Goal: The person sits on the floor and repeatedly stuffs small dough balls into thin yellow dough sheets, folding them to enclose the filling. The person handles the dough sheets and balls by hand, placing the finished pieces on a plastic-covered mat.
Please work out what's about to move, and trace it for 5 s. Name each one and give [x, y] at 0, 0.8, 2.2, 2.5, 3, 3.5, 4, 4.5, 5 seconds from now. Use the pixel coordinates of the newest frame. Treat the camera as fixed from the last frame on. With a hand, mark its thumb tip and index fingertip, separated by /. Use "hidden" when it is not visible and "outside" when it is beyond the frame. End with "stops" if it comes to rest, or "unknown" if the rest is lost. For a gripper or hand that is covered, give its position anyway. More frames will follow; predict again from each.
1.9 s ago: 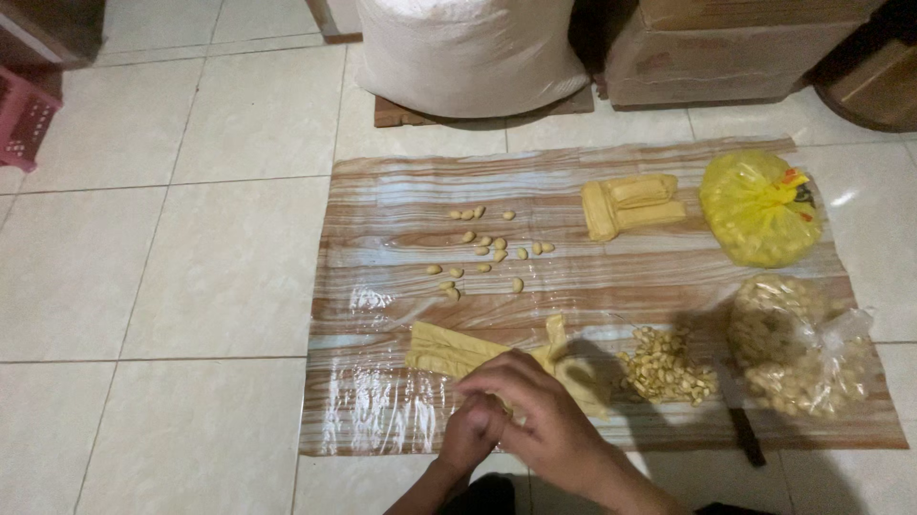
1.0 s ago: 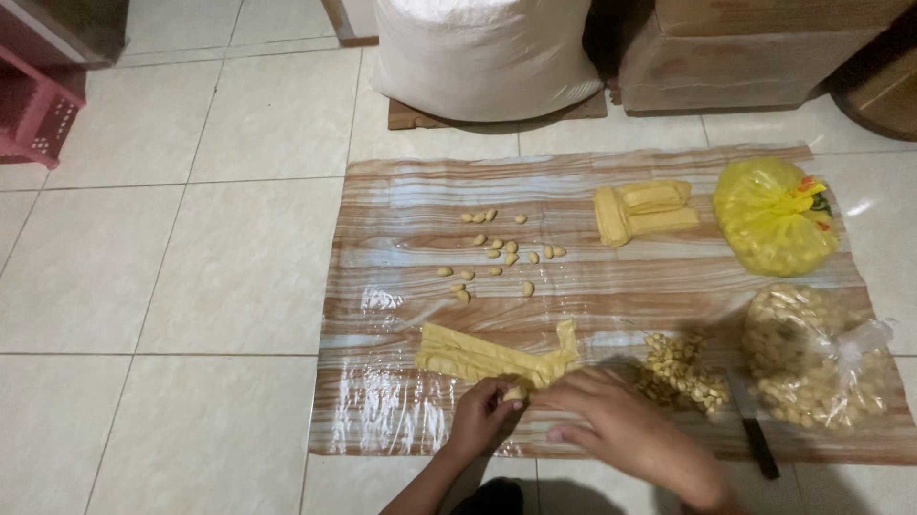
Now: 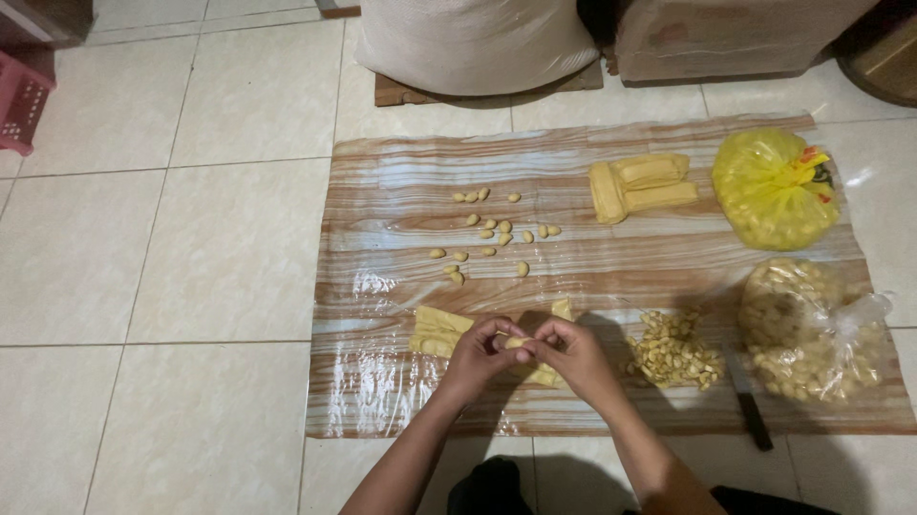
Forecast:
thin yellow dough strip: [517, 343] [526, 346] [527, 336] [539, 345] [536, 332] [533, 355] [545, 355] [535, 383] [550, 367]
small oval dough ball: hidden [523, 342] [500, 267] stops
small oval dough ball: hidden hidden hidden hidden hidden hidden [539, 359] [532, 381] [556, 370]
left hand: [526, 353]/[523, 336] [527, 338]/[522, 320] [526, 346]/[524, 343] [541, 361]/[531, 351] [541, 342]/[534, 322] [535, 346]/[531, 331] [543, 372]/[539, 359] [532, 367]/[529, 358] [548, 355]/[551, 351]
right hand: [527, 345]/[531, 347] [526, 354]/[528, 334] [637, 323]/[639, 317] [595, 329]/[597, 321] [542, 343]/[550, 316] [536, 369]/[537, 351] [545, 363]/[549, 356] [538, 393]/[538, 366] [553, 381]/[557, 379]

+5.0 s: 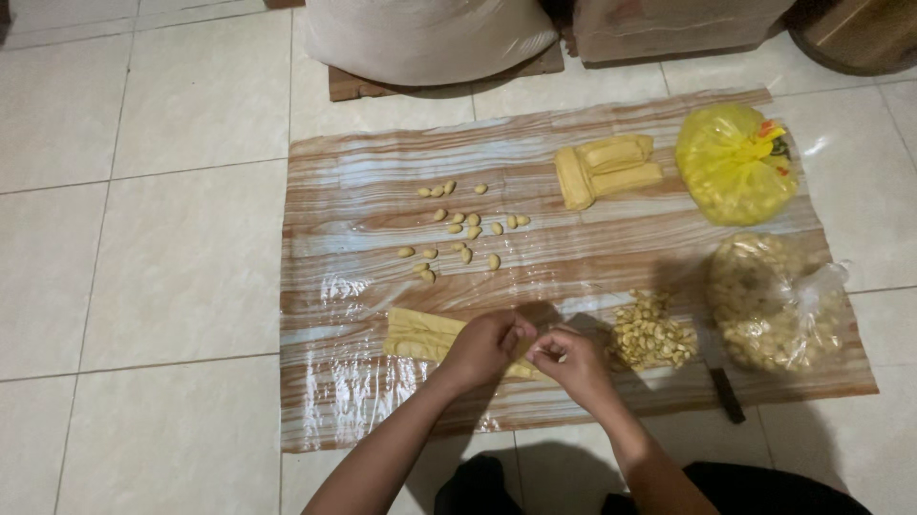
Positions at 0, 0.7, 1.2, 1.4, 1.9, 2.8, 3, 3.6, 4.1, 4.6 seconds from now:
thin yellow dough strip: [524, 345] [517, 338] [514, 332] [517, 341] [525, 351] [532, 346] [530, 348] [529, 332] [532, 343] [528, 326]
small oval dough ball: [530, 348] [502, 229] stops
small oval dough ball: hidden hidden hidden hidden hidden [524, 342] [519, 347] [454, 237] stops
left hand: [521, 334]/[524, 330] [519, 345]/[513, 340] [525, 339]/[516, 336] [512, 337]/[501, 321] [519, 349]/[517, 341] [515, 338]/[515, 327] [518, 342]/[517, 338] [531, 334]/[528, 315] [535, 350]/[524, 351] [536, 336]/[525, 326]
right hand: [528, 357]/[532, 355] [623, 296]/[628, 289] [532, 342]/[529, 335] [523, 354]/[522, 340] [523, 368]/[523, 352] [528, 365]/[527, 342] [527, 363]/[525, 344] [549, 337]/[548, 327] [611, 338]/[614, 337] [551, 337]/[550, 334]

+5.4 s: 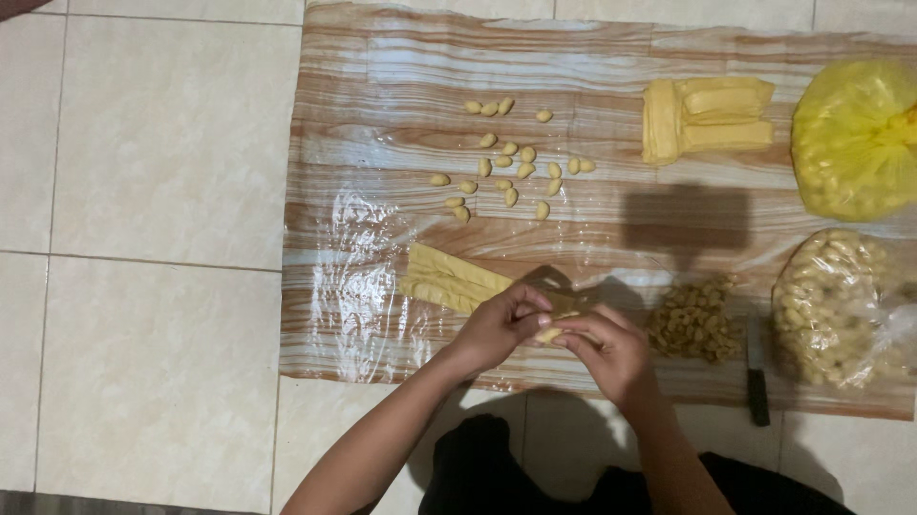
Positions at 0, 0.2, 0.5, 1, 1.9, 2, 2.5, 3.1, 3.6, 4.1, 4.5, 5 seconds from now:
thin yellow dough strip: [550, 333] [561, 327] [559, 314] [553, 327] [568, 314] [559, 323] [566, 312] [548, 308] [551, 291] [554, 307] [556, 309] [547, 304]
small oval dough ball: hidden hidden hidden [546, 324] [569, 304] [548, 317] [524, 202] stops
left hand: [550, 327]/[549, 311] [557, 329]/[562, 314] [553, 313]/[558, 295] [547, 310]/[548, 300] [550, 308]/[553, 300] [552, 316]/[553, 311] [565, 331]/[571, 308] [547, 313]/[545, 316] [549, 301]/[542, 279] [548, 302]/[547, 282] [550, 323]/[546, 307] [544, 301]/[548, 286]
right hand: [561, 341]/[561, 329] [572, 331]/[570, 329] [567, 325]/[570, 298] [556, 339]/[558, 317] [549, 329]/[559, 318] [544, 339]/[552, 323] [589, 313]/[587, 305] [634, 279]/[639, 284] [553, 305]/[557, 293] [549, 318]/[551, 298] [559, 316]/[558, 310] [554, 315]/[564, 302]

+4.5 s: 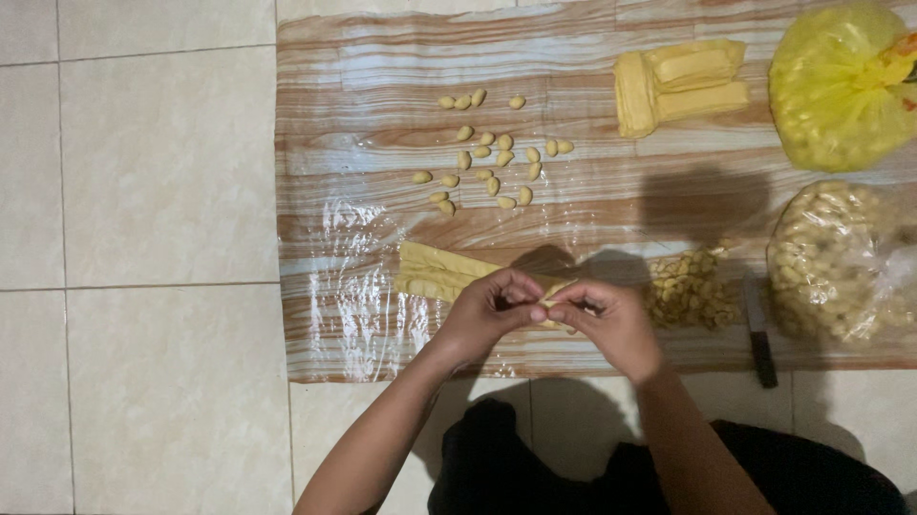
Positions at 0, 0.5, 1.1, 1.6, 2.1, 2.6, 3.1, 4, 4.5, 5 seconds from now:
long yellow dough strip: [431, 286] [431, 286] [431, 286] [431, 286] [469, 292] [473, 294] [475, 293] [422, 276] [352, 316] [276, 359]
small oval dough ball: hidden [524, 292] [541, 297] [569, 113] stops
left hand: [543, 317]/[539, 301] [534, 295]/[538, 280] [534, 305]/[538, 269] [446, 296]/[446, 280] [395, 286]/[395, 279] [440, 288]/[434, 282] [438, 281]/[430, 275] [316, 254]/[335, 244] unknown
right hand: [553, 309]/[552, 303] [548, 308]/[556, 295] [546, 318]/[548, 292] [594, 253]/[590, 245] [562, 329]/[557, 322] [554, 336]/[549, 329] [556, 336]/[551, 328] [569, 327]/[561, 321] [457, 297]/[457, 258] [521, 334]/[521, 316]

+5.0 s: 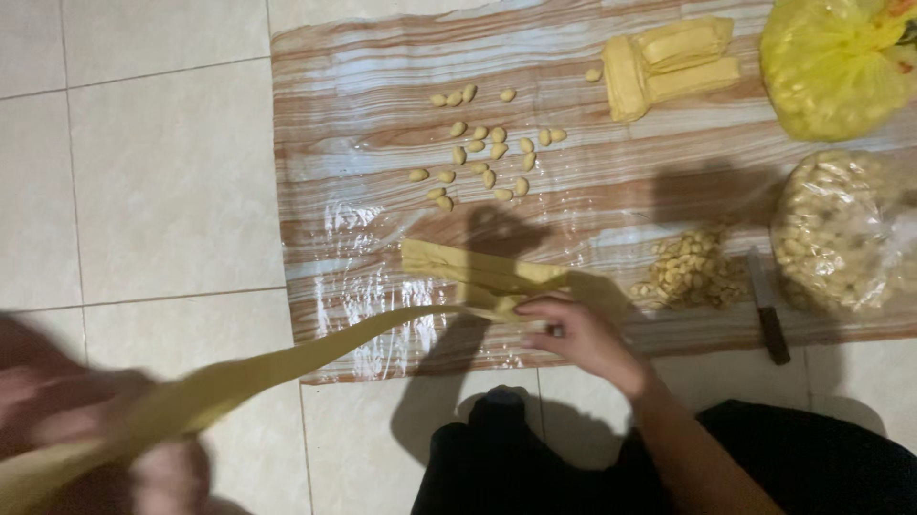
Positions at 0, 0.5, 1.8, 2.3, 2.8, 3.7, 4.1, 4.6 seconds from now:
long yellow dough strip: [272, 369] [554, 325] [584, 335] [580, 325] [570, 327] [607, 319] [555, 299] [590, 320]
small oval dough ball: hidden hidden hidden [568, 319] [565, 320] [544, 180] stops
right hand: [522, 334]/[522, 316] [622, 300]/[626, 289] [551, 341]/[565, 312] [574, 318]/[575, 300] [563, 333]/[565, 300] [629, 288]/[625, 276] [709, 231]/[708, 227] [620, 261]/[617, 259]

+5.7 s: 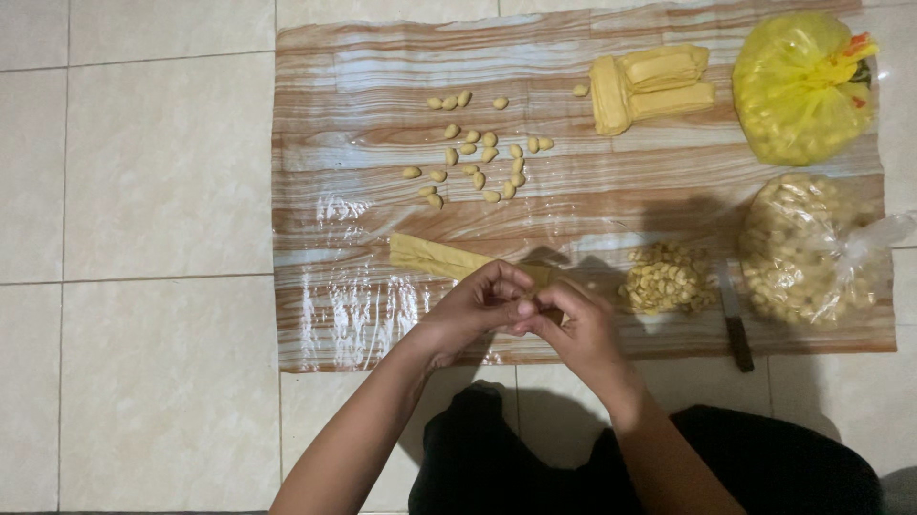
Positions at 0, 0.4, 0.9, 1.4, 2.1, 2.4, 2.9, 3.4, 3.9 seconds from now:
long yellow dough strip: [534, 308] [530, 303] [530, 304] [538, 303] [543, 306] [526, 296] [522, 302] [513, 290] [504, 293]
small oval dough ball: hidden hidden [528, 305] [536, 304] [529, 300] [532, 297] [550, 243] stops
left hand: [523, 299]/[525, 281] [528, 312]/[525, 305] [526, 303]/[524, 272] [533, 307]/[529, 303] [535, 312]/[532, 297] [529, 303]/[532, 288] [528, 315]/[518, 313] [512, 305]/[495, 306] [502, 308]/[489, 305]
right hand: [517, 323]/[526, 300] [535, 315]/[535, 307] [535, 318]/[530, 290] [533, 318]/[539, 309] [529, 318]/[539, 310] [534, 311]/[539, 305] [606, 265]/[603, 260] [614, 247]/[614, 245] [573, 257]/[570, 244]

